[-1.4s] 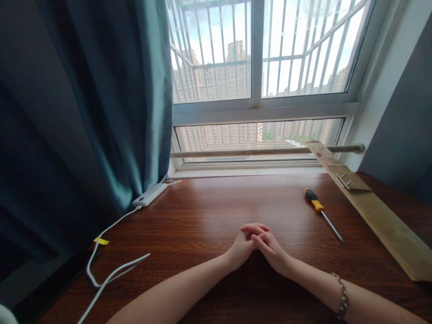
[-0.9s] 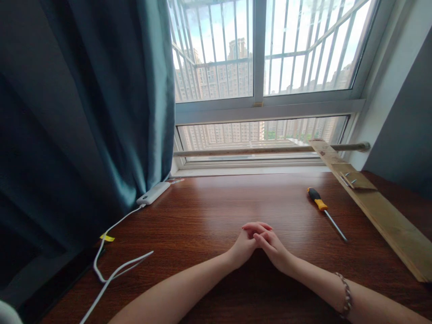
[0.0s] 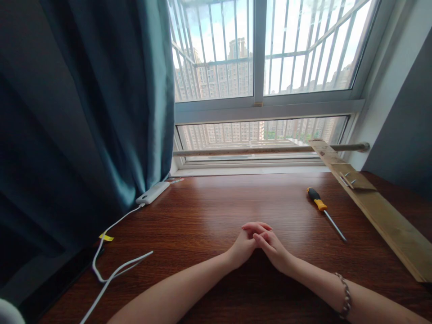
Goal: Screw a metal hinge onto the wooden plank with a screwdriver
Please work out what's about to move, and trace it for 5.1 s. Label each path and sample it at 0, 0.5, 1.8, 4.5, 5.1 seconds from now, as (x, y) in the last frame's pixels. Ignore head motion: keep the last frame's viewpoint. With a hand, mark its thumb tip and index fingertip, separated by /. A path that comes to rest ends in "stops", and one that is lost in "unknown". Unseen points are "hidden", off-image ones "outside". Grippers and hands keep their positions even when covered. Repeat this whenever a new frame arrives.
long wooden plank: (368, 201) (368, 201) (368, 201) (368, 201) (378, 204)
left hand: (268, 235)/(271, 230) (269, 235)/(271, 230) (269, 236)/(271, 231) (290, 251)/(296, 244) (402, 232)/(377, 220)

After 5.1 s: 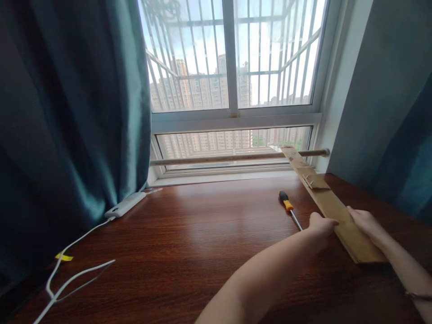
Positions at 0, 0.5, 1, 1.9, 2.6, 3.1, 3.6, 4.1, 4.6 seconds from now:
long wooden plank: (327, 201) (315, 195) (253, 207) (242, 215) stops
small wooden piece with metal hinge: (315, 181) (305, 173) (248, 183) (237, 189) (239, 191) (241, 191) (232, 186) (224, 188) (221, 193)
left hand: (343, 223)/(328, 215) (327, 222)/(315, 215) (255, 245)/(256, 232) (238, 244)/(244, 231) (240, 246)/(243, 233) (240, 204)/(231, 185) (237, 199)/(229, 187) (234, 196)/(230, 191) (226, 194)/(225, 191)

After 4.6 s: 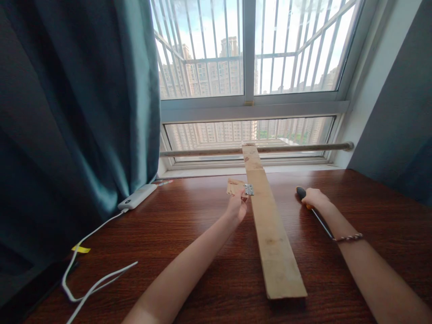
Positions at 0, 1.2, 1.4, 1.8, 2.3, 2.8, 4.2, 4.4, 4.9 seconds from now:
black and yellow screwdriver: (311, 206) (271, 165) (270, 166) (266, 167) stops
right hand: (304, 203)/(306, 199) (272, 161)/(275, 161) (269, 162)/(272, 163) (265, 165)/(268, 160) (259, 167)/(267, 164) (260, 164)/(271, 163) stops

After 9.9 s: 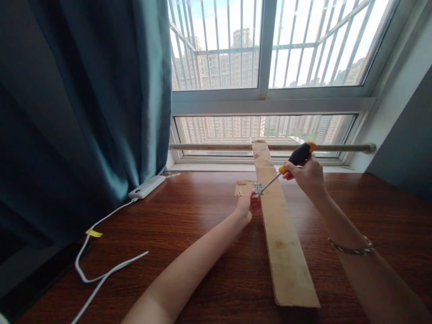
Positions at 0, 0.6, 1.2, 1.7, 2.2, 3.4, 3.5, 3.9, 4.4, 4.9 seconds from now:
black and yellow screwdriver: (286, 167) (279, 168) (278, 170) (278, 169) (277, 171) (280, 169) (280, 169) (281, 166) (278, 168) (277, 165)
right hand: (285, 161)/(294, 157) (277, 162)/(288, 159) (275, 164)/(288, 158) (274, 164)/(288, 158) (270, 168)/(288, 157) (277, 167)/(282, 166) (276, 165)/(284, 165) (278, 163)/(287, 162) (275, 165)/(285, 166) (277, 166)/(281, 158)

